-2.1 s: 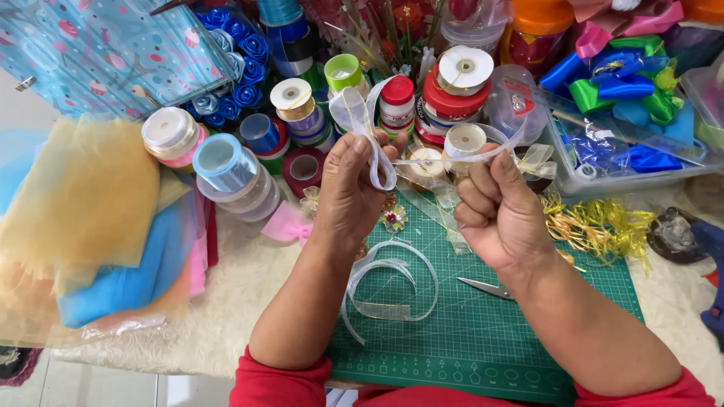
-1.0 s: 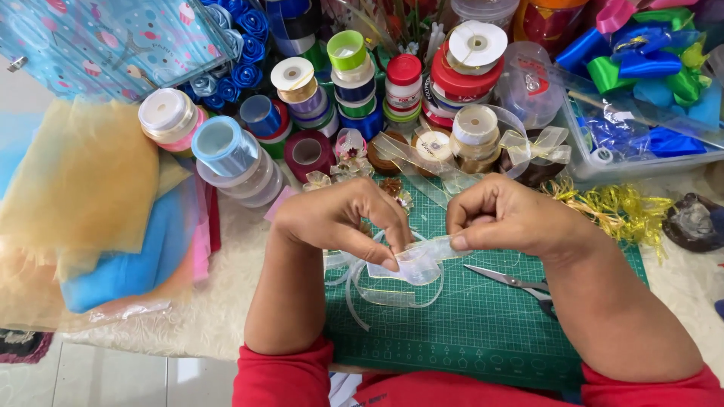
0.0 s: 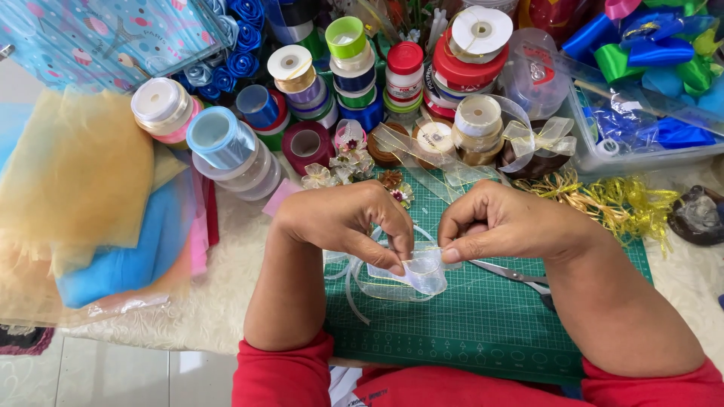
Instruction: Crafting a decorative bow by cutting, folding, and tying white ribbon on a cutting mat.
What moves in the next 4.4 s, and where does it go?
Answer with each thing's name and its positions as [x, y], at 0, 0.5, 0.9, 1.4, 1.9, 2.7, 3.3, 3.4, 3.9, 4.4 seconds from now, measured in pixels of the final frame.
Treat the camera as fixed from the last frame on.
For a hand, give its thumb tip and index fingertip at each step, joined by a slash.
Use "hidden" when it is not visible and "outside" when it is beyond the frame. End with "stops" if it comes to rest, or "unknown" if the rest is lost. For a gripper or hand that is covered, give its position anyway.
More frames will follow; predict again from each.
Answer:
sheer white ribbon with gold edges: [419, 269] [421, 276] [411, 149] [451, 150] [456, 149] [472, 130] [466, 131] stops
left hand: [407, 275]/[410, 272] [409, 279]/[414, 275] [403, 142]/[401, 151] [454, 156]/[452, 161] [455, 157]/[453, 157] [453, 145]/[453, 149] [457, 141]/[456, 144] stops
right hand: [439, 259]/[446, 267] [437, 265]/[434, 272] [471, 165]/[462, 166] [464, 155]/[459, 155] [465, 146]/[463, 140] [476, 145]/[480, 150] [464, 150]/[463, 157] [463, 151]/[464, 156] [460, 150]/[462, 152] [465, 155]/[460, 150]

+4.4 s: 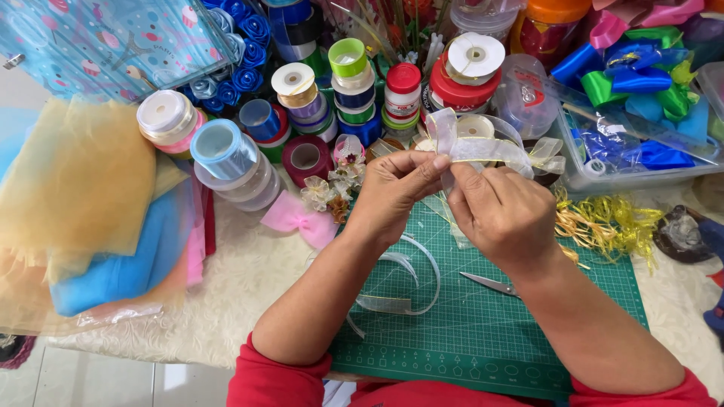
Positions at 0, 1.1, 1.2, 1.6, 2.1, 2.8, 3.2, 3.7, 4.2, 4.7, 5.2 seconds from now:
sheer white ribbon with gold edges: [462, 150] [464, 154] [463, 154] [461, 155] [461, 156] [458, 154] [456, 160] [459, 153] [460, 154] [456, 158] [459, 175]
left hand: [449, 158]/[448, 159] [445, 156]/[445, 162] [452, 156]/[450, 161] [445, 156]/[446, 163] [450, 164]/[448, 162] [443, 151]/[444, 158] [448, 165]/[443, 166] [441, 167]/[445, 161] [445, 166]/[449, 161] [441, 160]/[448, 157] [449, 165]/[454, 175]
right hand: [462, 173]/[457, 168] [472, 178]/[457, 172] [472, 180]/[459, 177] [470, 192]/[452, 170] [465, 207]/[453, 173] [464, 204]/[449, 163] [464, 207]/[446, 174] [475, 200]/[452, 166] [475, 201]/[458, 173] [449, 214]/[448, 163] [475, 171]/[475, 150]

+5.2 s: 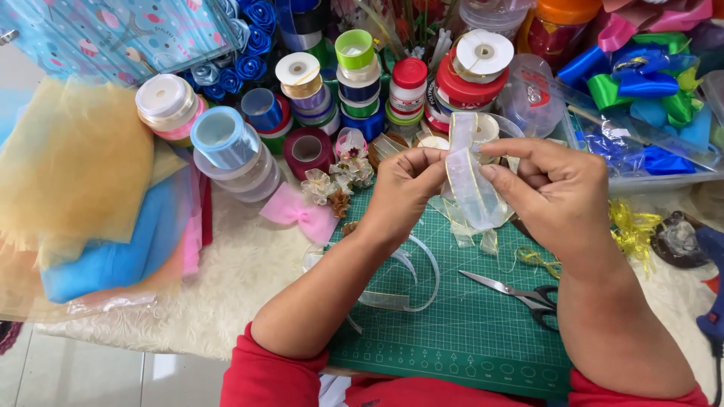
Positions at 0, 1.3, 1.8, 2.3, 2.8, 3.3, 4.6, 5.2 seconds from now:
sheer white ribbon with gold edges: [466, 172] [480, 173] [483, 171] [482, 172] [476, 173] [474, 173] [471, 174] [461, 173]
left hand: [457, 162]/[460, 171] [463, 168]/[470, 166] [469, 170]/[473, 162] [469, 172]/[473, 164] [467, 172]/[471, 164] [467, 172]/[470, 168] [463, 164]/[468, 161] [458, 162]/[463, 161]
right hand: [483, 168]/[484, 147] [485, 164]/[480, 165] [478, 155]/[478, 154] [478, 154]/[476, 156] [473, 155]/[476, 158] [470, 154]/[474, 157] [473, 162]/[474, 161] [471, 162]/[473, 157]

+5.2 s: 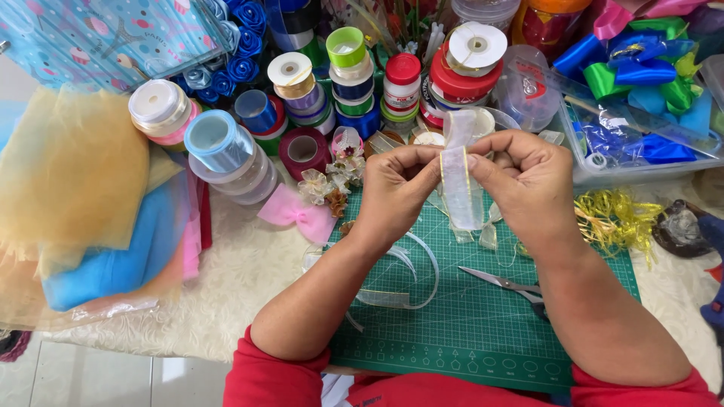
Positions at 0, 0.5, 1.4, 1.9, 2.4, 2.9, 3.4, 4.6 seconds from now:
sheer white ribbon with gold edges: [456, 170] [439, 155] [463, 169] [468, 172] [461, 165] [460, 160] [457, 163] [468, 156]
left hand: [452, 158]/[457, 157] [433, 142]/[439, 146] [451, 180]/[456, 185] [456, 203]/[462, 187] [458, 172]/[447, 192] [459, 164]/[455, 173] [453, 169]/[446, 133] [460, 168]/[440, 113]
right hand: [465, 157]/[467, 153] [451, 191]/[453, 190] [461, 180]/[481, 175] [465, 182]/[483, 177] [464, 178]/[465, 159] [462, 166]/[469, 164] [460, 172]/[466, 168] [469, 156]/[475, 155]

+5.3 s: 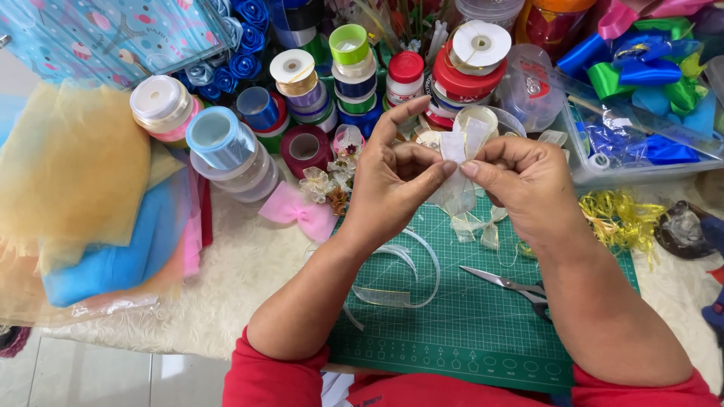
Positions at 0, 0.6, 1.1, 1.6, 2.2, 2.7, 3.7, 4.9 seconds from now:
sheer white ribbon with gold edges: [459, 162] [468, 139] [466, 143] [454, 152] [451, 148] [449, 145] [452, 148] [458, 150]
left hand: [455, 165]/[428, 100] [462, 158]/[455, 136] [462, 164]/[434, 121] [456, 163]/[408, 123] [451, 153]/[399, 98] [448, 151]/[397, 98] [456, 156]/[408, 98] [461, 159]/[413, 94]
right hand: [463, 165]/[466, 165] [470, 149]/[473, 151] [473, 148]/[473, 152] [461, 159]/[460, 162] [519, 136]/[518, 123] [470, 158]/[472, 151] [470, 158]/[474, 154] [469, 158]/[471, 147]

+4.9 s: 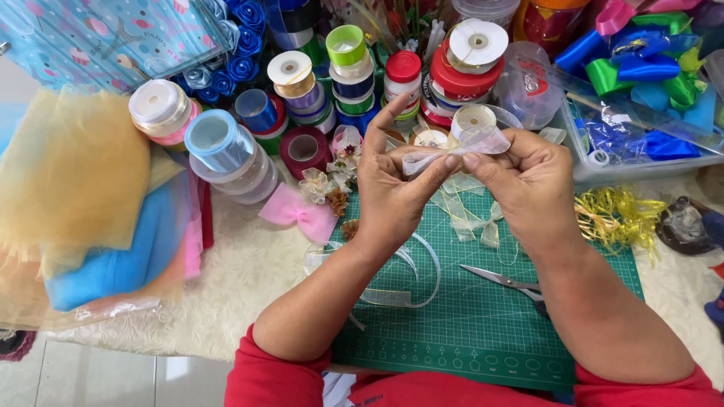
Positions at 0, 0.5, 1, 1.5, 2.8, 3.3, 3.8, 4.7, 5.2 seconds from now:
sheer white ribbon with gold edges: [455, 150] [449, 147] [454, 146] [450, 144] [442, 138] [444, 138] [444, 138] [453, 146] [445, 144]
left hand: [457, 159]/[409, 95] [446, 152]/[406, 98] [451, 155]/[419, 101] [446, 154]/[404, 97] [438, 148]/[386, 93] [440, 147]/[385, 89] [440, 147]/[384, 91] [449, 154]/[393, 99] [443, 150]/[383, 94]
right hand: [466, 158]/[468, 146] [456, 163]/[448, 151] [456, 157]/[458, 162] [457, 158]/[455, 150] [448, 168]/[446, 150] [449, 169]/[447, 151] [449, 169]/[449, 151] [451, 165]/[458, 154] [446, 165]/[447, 155]

